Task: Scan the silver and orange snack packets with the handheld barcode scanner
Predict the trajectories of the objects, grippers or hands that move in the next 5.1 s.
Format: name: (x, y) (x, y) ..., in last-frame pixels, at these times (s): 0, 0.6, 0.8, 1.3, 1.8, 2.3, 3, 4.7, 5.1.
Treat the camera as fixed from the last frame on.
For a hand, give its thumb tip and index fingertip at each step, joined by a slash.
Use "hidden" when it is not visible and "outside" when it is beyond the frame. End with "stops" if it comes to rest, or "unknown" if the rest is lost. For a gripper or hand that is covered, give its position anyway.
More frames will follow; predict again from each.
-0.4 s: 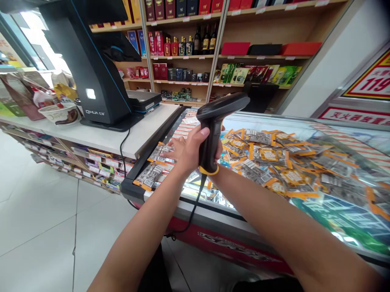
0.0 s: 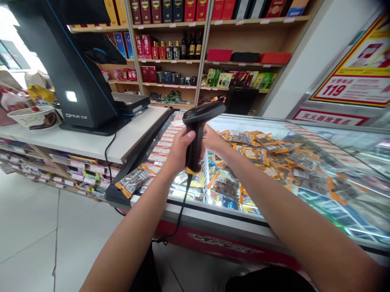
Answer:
black handheld barcode scanner: (196, 132) (212, 147) (216, 150) (203, 137) (134, 150) (150, 159) (206, 157) (194, 154) (194, 154)
silver and orange snack packet: hidden (233, 127) (233, 127) (220, 140) hidden hidden hidden hidden hidden
silver and orange snack packet: (134, 180) (134, 180) (134, 180) (134, 180) (159, 165) (184, 150) (245, 147) hidden hidden
left hand: (195, 130)/(204, 133) (218, 147)/(209, 153) (221, 151)/(212, 158) (209, 137)/(204, 142) (131, 147)/(140, 152) (151, 157)/(153, 162) (207, 159)/(201, 164) (196, 143)/(176, 116) (175, 140)/(171, 132)
right hand: (192, 140)/(195, 131) (231, 127)/(234, 129) (232, 128)/(234, 129) (224, 136)/(230, 125) unknown

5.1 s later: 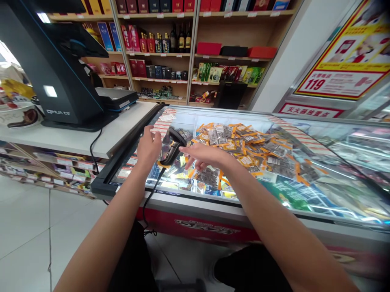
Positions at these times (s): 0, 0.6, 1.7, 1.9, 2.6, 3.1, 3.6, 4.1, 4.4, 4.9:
black handheld barcode scanner: (174, 145) (184, 132) (212, 136) (212, 136) (218, 135) (214, 137) (215, 136) (222, 132) (223, 131) (213, 141)
silver and orange snack packet: hidden (169, 140) (174, 121) (173, 121) (184, 135) (179, 127) (173, 119) (166, 134) (158, 137) (158, 137)
silver and orange snack packet: hidden hidden hidden hidden hidden hidden (203, 144) (203, 144) (204, 145) (180, 139)
left hand: (159, 133)/(156, 126) (163, 136)/(166, 135) (175, 126)/(174, 124) (175, 126)/(174, 124) (180, 138)/(185, 127) unknown
right hand: (176, 148)/(184, 156) (177, 133)/(181, 138) (205, 133)/(208, 141) (207, 133)/(207, 141) (212, 129)/(214, 136) (208, 133)/(212, 141) (209, 131)/(210, 138) (216, 125)/(218, 132) (217, 125)/(219, 132) (206, 139)/(213, 147)

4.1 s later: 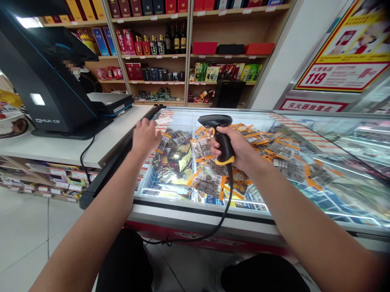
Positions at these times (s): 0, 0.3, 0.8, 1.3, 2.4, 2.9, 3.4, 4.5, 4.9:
black handheld barcode scanner: (221, 135) (222, 135) (211, 146) (223, 137) (228, 137) (220, 142) (218, 144) (229, 136) (227, 139)
silver and orange snack packet: (160, 140) (152, 143) (152, 143) (152, 143) (152, 143) (152, 143) (152, 143) hidden hidden
silver and orange snack packet: (202, 149) (202, 150) (176, 144) (163, 141) hidden hidden hidden hidden hidden
silver and orange snack packet: (207, 183) (207, 183) (207, 183) (207, 183) (189, 139) (179, 133) hidden (141, 148) (141, 148)
silver and orange snack packet: hidden hidden hidden hidden hidden hidden hidden (201, 151) (183, 137)
left hand: (162, 132)/(159, 128) (206, 160)/(207, 138) (177, 150)/(178, 134) (168, 145)/(162, 135) (191, 139)/(183, 138) (179, 134)/(178, 133) unknown
right hand: (215, 128)/(216, 136) (215, 128)/(217, 135) (204, 144)/(212, 153) (216, 131)/(220, 139) (225, 127)/(222, 137) (213, 135)/(217, 144) (210, 138)/(211, 145) (223, 127)/(224, 135) (218, 131)/(221, 138)

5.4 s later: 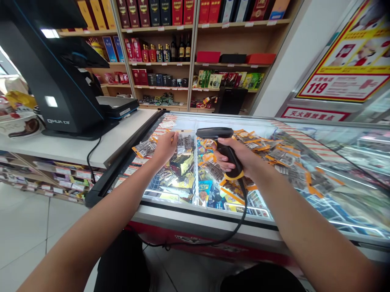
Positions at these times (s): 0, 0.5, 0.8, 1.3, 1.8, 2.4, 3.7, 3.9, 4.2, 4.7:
black handheld barcode scanner: (224, 146) (225, 145) (235, 140) (235, 140) (221, 154) (244, 136) (226, 155) (228, 150) (237, 143) (230, 152)
silver and orange snack packet: (185, 142) (183, 141) (158, 141) (167, 147) hidden hidden hidden hidden hidden hidden
silver and orange snack packet: hidden hidden (216, 171) (212, 169) (183, 150) (183, 147) hidden hidden hidden hidden
silver and orange snack packet: hidden hidden hidden hidden hidden (220, 140) (200, 145) (195, 146) (184, 142) hidden
left hand: (178, 133)/(175, 144) (173, 130)/(173, 141) (160, 129)/(157, 127) (208, 174)/(208, 167) (187, 157)/(181, 148) (186, 153)/(189, 142) (192, 154)/(190, 151) (187, 152)/(192, 148) (184, 147)/(193, 145) (191, 152)/(196, 153)
right hand: (217, 140)/(219, 150) (219, 138)/(220, 148) (229, 131)/(228, 137) (229, 130)/(228, 137) (212, 148)/(220, 162) (238, 123)/(235, 132) (218, 149)/(225, 163) (220, 144)/(225, 156) (230, 135)/(230, 144) (219, 145)/(224, 156)

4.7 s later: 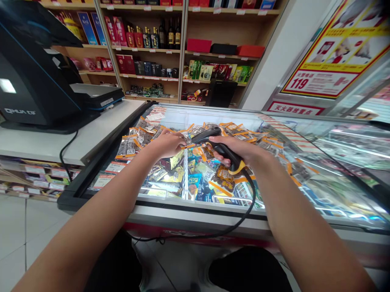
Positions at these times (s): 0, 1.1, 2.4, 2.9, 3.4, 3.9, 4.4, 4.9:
black handheld barcode scanner: (218, 144) (230, 131) (230, 132) (228, 131) (223, 136) (222, 132) (224, 131) (229, 128)
silver and orange snack packet: (186, 139) (176, 138) hidden hidden hidden hidden hidden hidden
silver and orange snack packet: hidden (211, 150) (156, 121) (162, 132) hidden hidden hidden hidden
silver and orange snack packet: hidden (198, 132) (198, 132) (200, 133) (180, 118) (187, 119) (187, 119) (172, 123)
left hand: (179, 145)/(185, 146) (207, 160)/(210, 145) (169, 129)/(163, 108) (205, 149)/(204, 145) (173, 119)/(175, 123) (179, 123)/(181, 127) (180, 123)/(182, 127) (170, 124)/(172, 124)
right hand: (208, 138)/(213, 148) (223, 119)/(223, 129) (222, 121)/(224, 131) (221, 121)/(221, 131) (215, 127)/(216, 137) (216, 121)/(215, 133) (219, 121)/(216, 132) (225, 117)/(221, 126)

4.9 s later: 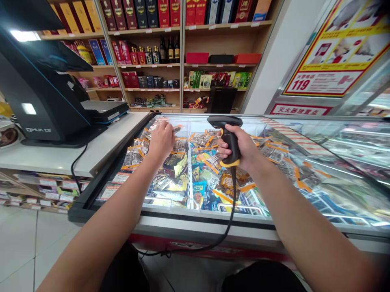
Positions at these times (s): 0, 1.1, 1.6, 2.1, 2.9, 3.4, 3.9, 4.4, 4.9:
black handheld barcode scanner: (229, 136) (229, 138) (224, 141) (225, 141) (238, 132) (238, 132) (229, 146) (225, 150) (235, 138)
silver and orange snack packet: hidden (181, 126) (186, 136) (185, 136) (178, 140) (170, 143) hidden hidden hidden
silver and orange snack packet: hidden hidden (205, 141) (205, 141) (205, 141) (207, 142) (197, 149) (194, 148) (172, 147)
left hand: (172, 134)/(175, 134) (179, 127)/(180, 127) (173, 117)/(194, 133) (175, 118)/(193, 133) (179, 139)/(172, 133) (202, 154)/(206, 146) (199, 154)/(195, 145) (195, 152)/(192, 145) (191, 153)/(194, 143)
right hand: (224, 126)/(221, 134) (223, 128)/(222, 136) (218, 134)/(216, 145) (221, 135)/(218, 146) (233, 121)/(229, 130) (233, 121)/(230, 129) (217, 139)/(225, 148) (215, 143)/(224, 155) (227, 129)/(228, 137)

